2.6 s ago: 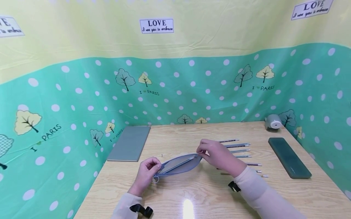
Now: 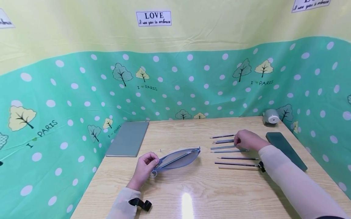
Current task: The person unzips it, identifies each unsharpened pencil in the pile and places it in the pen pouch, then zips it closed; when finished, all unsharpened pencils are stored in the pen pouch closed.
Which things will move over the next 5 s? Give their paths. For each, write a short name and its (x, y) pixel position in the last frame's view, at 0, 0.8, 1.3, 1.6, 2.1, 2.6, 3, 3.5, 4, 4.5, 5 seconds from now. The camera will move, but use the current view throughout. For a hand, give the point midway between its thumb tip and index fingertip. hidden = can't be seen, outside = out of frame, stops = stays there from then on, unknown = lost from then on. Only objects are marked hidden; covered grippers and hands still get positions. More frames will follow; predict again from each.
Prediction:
teal blue pencil: (227, 147) (225, 140) (215, 138) (207, 143) (193, 155) (179, 162) (176, 162) (173, 163) stops
right hand: (235, 148) (235, 142) (228, 137) (219, 140) (204, 149) (193, 153) (186, 157) (180, 159) (181, 160) (183, 158) (189, 154)

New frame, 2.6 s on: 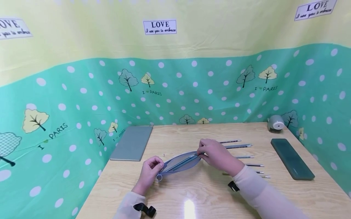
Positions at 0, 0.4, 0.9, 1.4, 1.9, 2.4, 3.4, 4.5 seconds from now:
teal blue pencil: (184, 162) (180, 164) (177, 165) (177, 166) (178, 165) (179, 164) (179, 164) hidden
right hand: (196, 157) (189, 161) (183, 163) (184, 164) (186, 162) (193, 158) (232, 143) (247, 145)

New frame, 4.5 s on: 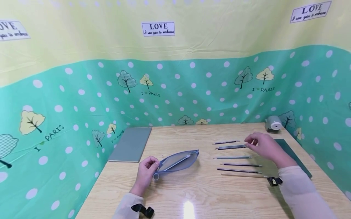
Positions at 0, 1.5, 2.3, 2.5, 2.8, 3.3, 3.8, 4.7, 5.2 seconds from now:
dark striped pencil: (239, 171) (239, 171) (239, 171) (239, 171) (239, 164) (237, 167) (234, 159) (212, 150) (199, 152)
right hand: (245, 145) (242, 157) (243, 164) (243, 168) (242, 170) (243, 172) (239, 163) (216, 149) (204, 150)

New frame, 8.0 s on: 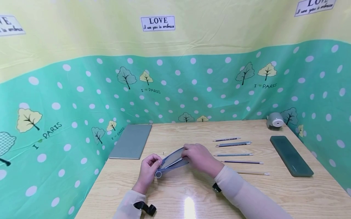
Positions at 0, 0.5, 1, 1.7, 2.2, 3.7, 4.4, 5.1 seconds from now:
natural wood pencil: (250, 173) (250, 173) (250, 173) (250, 173) (250, 173) (242, 163) (229, 152) (214, 150)
right hand: (181, 160) (182, 158) (194, 151) (226, 156) (237, 165) (243, 166) (230, 154) (215, 151)

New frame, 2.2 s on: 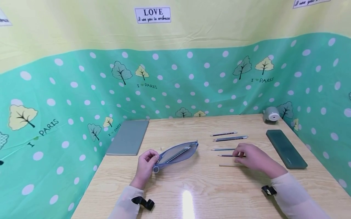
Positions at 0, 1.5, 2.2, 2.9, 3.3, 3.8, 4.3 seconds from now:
natural wood pencil: (237, 166) (239, 161) (226, 151) (211, 150) (201, 151) (187, 155) (179, 159)
right hand: (233, 160) (240, 161) (227, 149) (212, 146) (204, 147) (192, 151) (184, 154)

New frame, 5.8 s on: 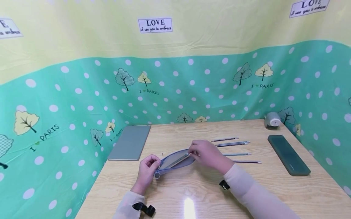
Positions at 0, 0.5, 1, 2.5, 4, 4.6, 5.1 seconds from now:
blue mesh zipper pen pouch: (177, 161) (178, 161) (177, 161) (184, 157) (185, 152) (184, 152) (180, 153)
left hand: (157, 163) (156, 163) (158, 164) (167, 173) (175, 169) (174, 168) (171, 168)
right hand: (188, 156) (196, 153) (195, 151) (198, 146) (180, 171) (182, 169) (185, 164)

